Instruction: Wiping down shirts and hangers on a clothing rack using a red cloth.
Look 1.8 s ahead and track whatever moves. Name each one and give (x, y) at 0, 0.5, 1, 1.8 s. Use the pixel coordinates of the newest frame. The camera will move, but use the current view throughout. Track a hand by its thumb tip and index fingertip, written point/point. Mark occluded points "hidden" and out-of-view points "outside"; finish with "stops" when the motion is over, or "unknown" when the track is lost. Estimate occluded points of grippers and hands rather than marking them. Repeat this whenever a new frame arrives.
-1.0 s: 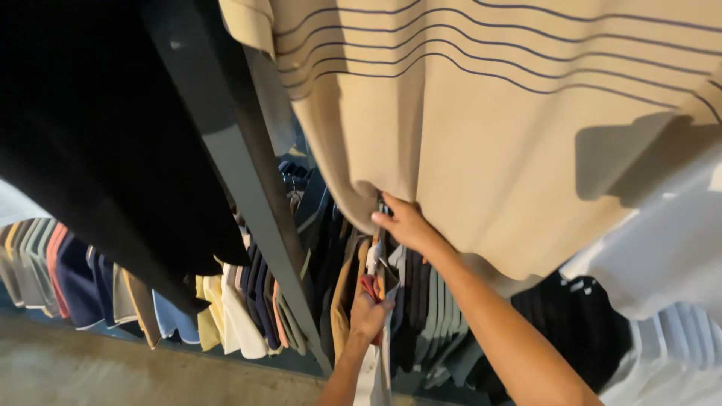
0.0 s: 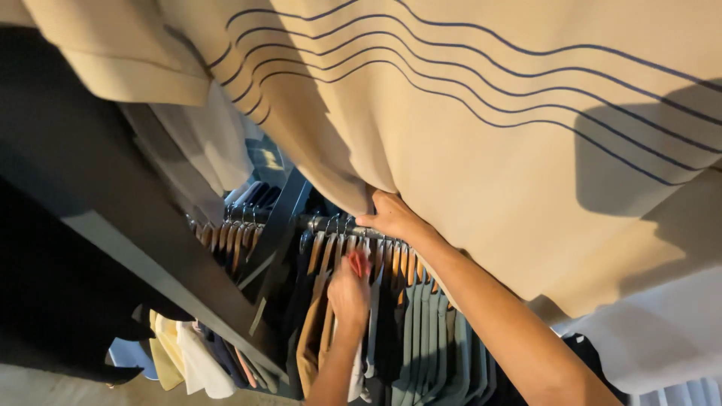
red cloth: (358, 264) (367, 251) (359, 288) outside
grey shirt on wooden hanger: hidden hidden (361, 366) outside
white shirt on wooden hanger: (365, 333) (348, 353) stops
left hand: (368, 268)/(349, 261) (379, 270)/(365, 257) (378, 294)/(375, 282) outside
right hand: (353, 223)/(376, 212) (355, 229)/(364, 221) (362, 253)/(367, 226) outside

